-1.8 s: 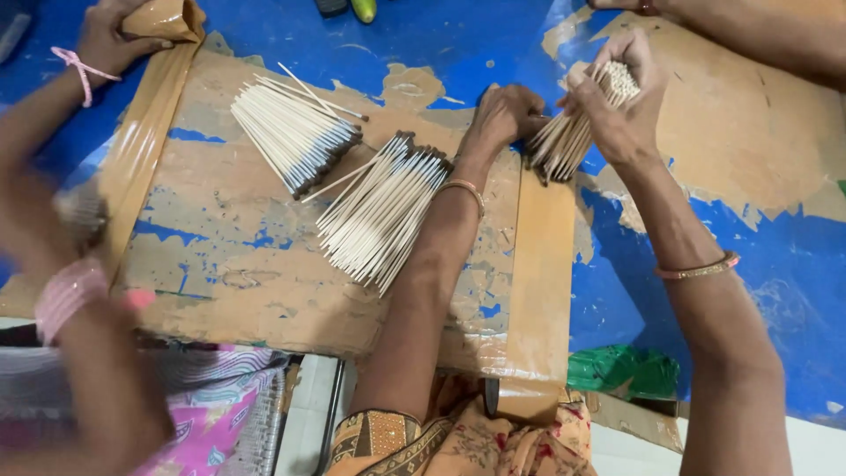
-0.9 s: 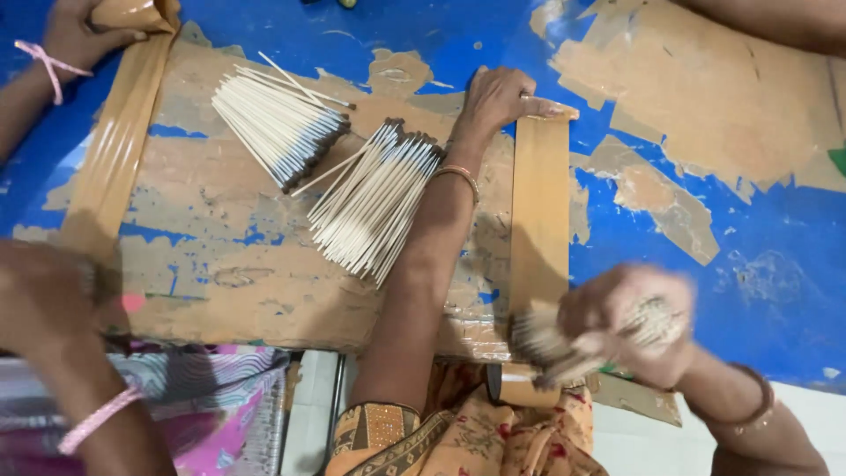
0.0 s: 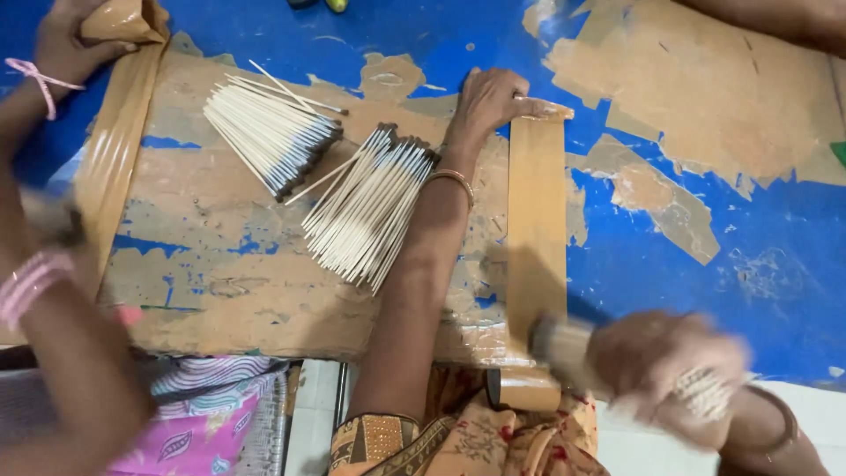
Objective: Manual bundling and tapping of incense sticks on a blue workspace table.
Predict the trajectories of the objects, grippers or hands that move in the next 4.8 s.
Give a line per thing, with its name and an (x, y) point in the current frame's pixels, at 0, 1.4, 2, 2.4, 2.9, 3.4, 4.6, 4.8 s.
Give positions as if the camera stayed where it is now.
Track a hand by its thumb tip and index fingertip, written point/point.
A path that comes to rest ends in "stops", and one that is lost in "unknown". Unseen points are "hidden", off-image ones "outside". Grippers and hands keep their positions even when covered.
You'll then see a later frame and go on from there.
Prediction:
brown packing tape roll with unrolled strip: (537, 258) (529, 267) (534, 265) (534, 259) (533, 267) (533, 285) (533, 255) (537, 267)
bundle of dark-tipped wooden sticks: (628, 368) (538, 134) (596, 202) (581, 138) (558, 190) (563, 247) (584, 275) (549, 131)
left hand: (548, 117)/(504, 109) (535, 112)/(508, 110) (550, 111)/(504, 104) (542, 109)/(503, 106) (542, 108)/(501, 104) (546, 109)/(503, 104) (546, 105)/(506, 104) (539, 97)/(511, 95)
right hand: (587, 375)/(604, 359) (512, 114)/(536, 98) (586, 193)/(608, 167) (543, 136)/(572, 131) (534, 181)/(559, 159) (545, 244)/(551, 222) (577, 302)/(598, 282) (501, 123)/(530, 112)

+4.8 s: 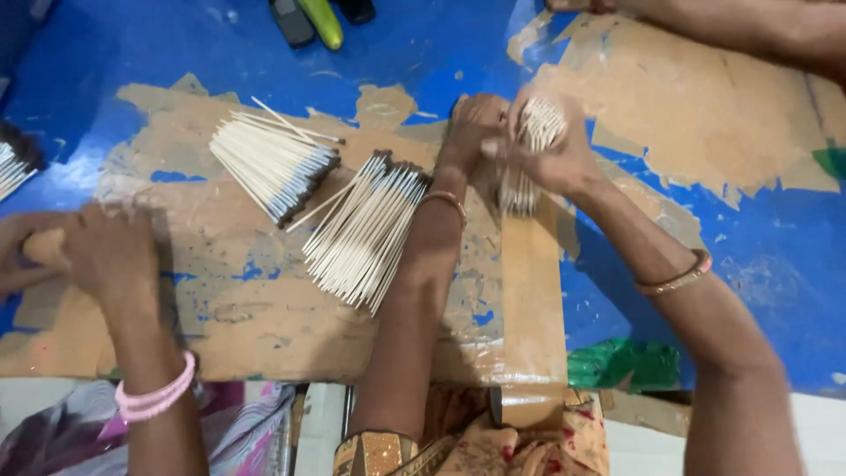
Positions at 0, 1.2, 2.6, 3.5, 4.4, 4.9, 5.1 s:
brown packing tape roll with unrolled strip: (533, 280) (531, 271) (559, 268) (547, 368) (545, 392) (543, 377) (552, 403)
bundle of dark-tipped wooden sticks: (531, 152) (563, 144) (729, 268) stops
left hand: (526, 120)/(499, 119) (535, 124)/(495, 121) (537, 263)/(529, 225) (536, 356)/(548, 347) (546, 381)/(538, 363) (557, 370)/(558, 337) (566, 358)/(572, 335)
right hand: (489, 145)/(515, 135) (531, 155)/(553, 143) (683, 160)/(700, 143) (570, 329)/(566, 312) (589, 367)/(571, 366) (527, 409)/(547, 378) (545, 430)/(541, 393)

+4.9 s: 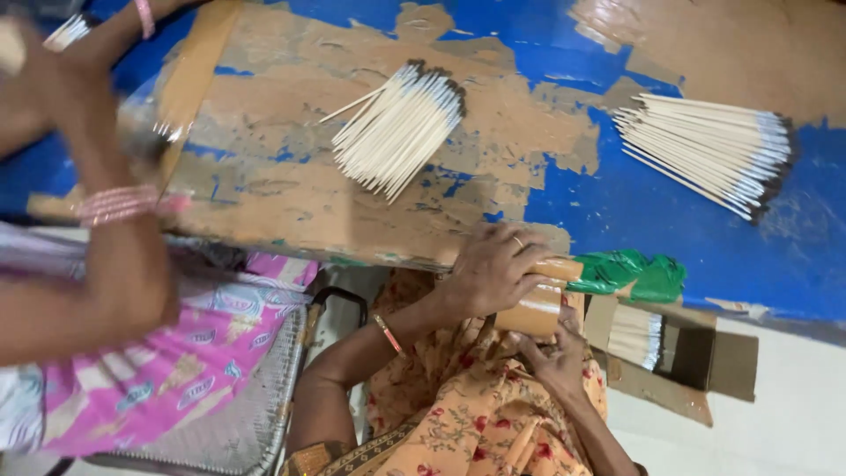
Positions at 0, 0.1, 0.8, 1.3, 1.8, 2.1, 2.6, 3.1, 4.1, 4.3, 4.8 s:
brown packing tape roll with unrolled strip: (535, 301) (540, 320) (523, 230) (526, 227) (531, 231) (535, 227) (536, 219) (542, 231) (543, 242) (542, 246) (544, 237)
bundle of dark-tipped wooden sticks: (707, 152) (707, 152) (707, 152) (707, 152) (693, 159) (692, 151) (713, 102) (571, 28) (522, 61) (538, 104) (565, 108)
left hand: (544, 285)/(547, 252) (553, 271)/(558, 247) (540, 77)/(535, 60) (547, 78)/(540, 60) (549, 82)/(541, 66) (551, 80)/(544, 63) (545, 76)/(541, 63) (545, 83)/(540, 70) (534, 79)/(533, 73) (540, 89)/(535, 77) (550, 94)/(541, 81)
right hand: (522, 338)/(544, 313) (533, 350)/(535, 321) (515, 376)/(510, 358) (598, 310)/(594, 273) (656, 193)/(662, 138) (654, 170)/(659, 139) (620, 171)/(625, 163) outside (528, 27)/(542, 34) (532, 127)/(552, 124) (556, 110)/(570, 95)

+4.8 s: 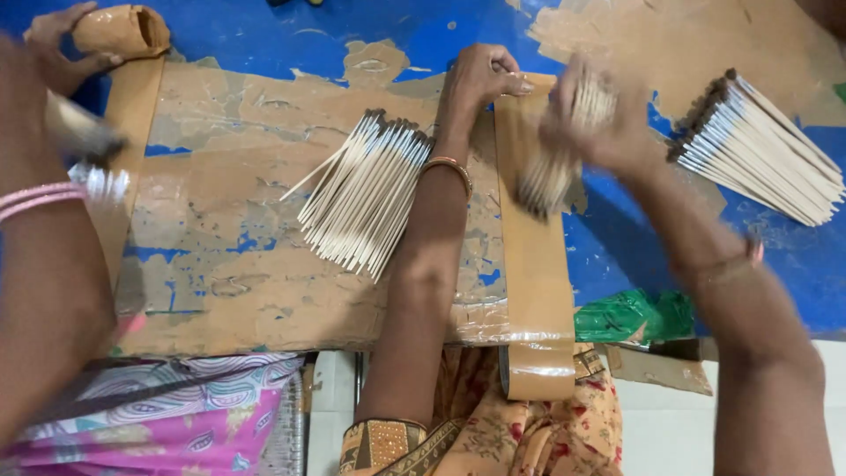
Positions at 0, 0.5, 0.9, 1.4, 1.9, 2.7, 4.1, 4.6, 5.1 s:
brown packing tape roll with unrolled strip: (535, 245) (525, 225) (531, 245) (526, 232) (521, 247) (497, 212) (467, 218) (462, 200) (473, 201)
bundle of dark-tipped wooden sticks: (566, 148) (570, 293) (537, 131) (559, 327) (571, 81) (604, 334) (644, 424) hidden hidden
left hand: (527, 89)/(515, 74) (516, 82)/(508, 69) (516, 78)/(507, 72) (517, 86)/(509, 74) (506, 89)/(498, 83) (522, 80)/(512, 66) (498, 93)/(493, 80) (491, 87)/(492, 72) (501, 87)/(502, 72)
right hand: (544, 124)/(558, 107) (570, 311)/(575, 289) (504, 113)/(528, 103) (554, 356)/(566, 341) (523, 82)/(547, 85) (618, 387)/(585, 350) (602, 384)/(606, 366) (610, 396)/(610, 390) (595, 397)/(598, 386)

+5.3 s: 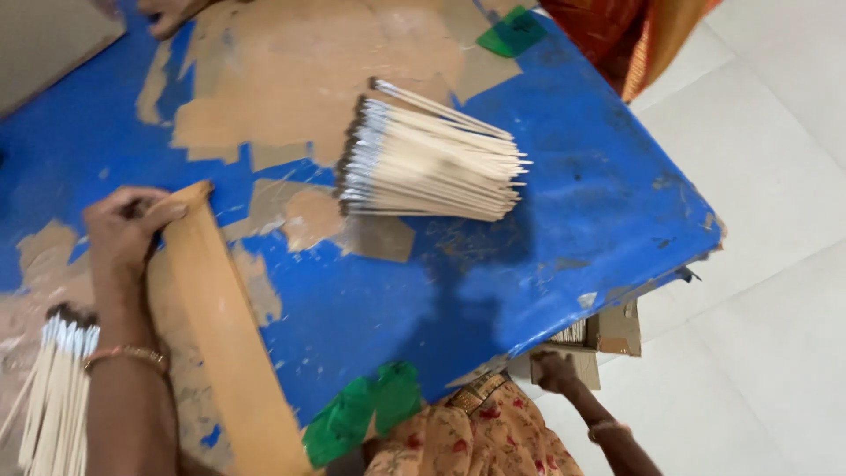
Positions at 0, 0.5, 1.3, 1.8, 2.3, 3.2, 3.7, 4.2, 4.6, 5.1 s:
brown packing tape roll with unrolled strip: (235, 337) (289, 353) (327, 328) (342, 328) (333, 316) (348, 301) (346, 307) (359, 315) (342, 293) (330, 286)
bundle of dark-tipped wooden sticks: (430, 156) (430, 156) (392, 157) (243, 199) (169, 232) (180, 225) (215, 280) (237, 298) (194, 289) (245, 308)
left hand: (183, 211)/(169, 202) (203, 212)/(184, 201) (216, 212)/(200, 204) (225, 204)/(215, 195) (250, 175)/(207, 145) (238, 177)/(212, 169) (223, 177)/(204, 165) (229, 168)/(200, 156) (224, 167)/(192, 154) (225, 167)/(192, 154)
right hand: (544, 373)/(549, 355) (475, 278)/(487, 174) (357, 211)/(355, 186) (209, 161)/(209, 153) (100, 218)/(64, 194) (125, 232)/(134, 212) (174, 289)/(161, 253) (179, 294)/(175, 283) (149, 287)/(144, 273) (198, 306)/(196, 299)

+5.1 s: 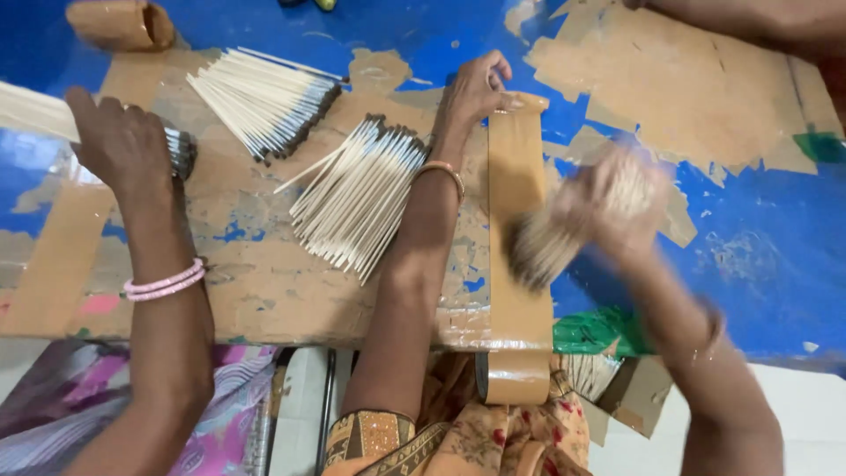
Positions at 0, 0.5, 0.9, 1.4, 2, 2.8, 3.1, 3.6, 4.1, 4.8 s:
brown packing tape roll with unrolled strip: (513, 245) (520, 259) (516, 231) (522, 251) (526, 248) (527, 250) (532, 253) (514, 244) (520, 272) (520, 247)
bundle of dark-tipped wooden sticks: (582, 222) (547, 105) (555, 252) (576, 94) (610, 356) (570, 384) (568, 150) (581, 225) (541, 104) (583, 274)
right hand: (556, 197)/(577, 192) (508, 89)/(530, 72) (537, 238)/(545, 212) (535, 107)/(550, 87) (541, 331)/(560, 332) (541, 399)/(548, 387) (549, 144)/(562, 125) (556, 220)/(567, 200) (494, 109)/(508, 91) (554, 282)/(562, 270)

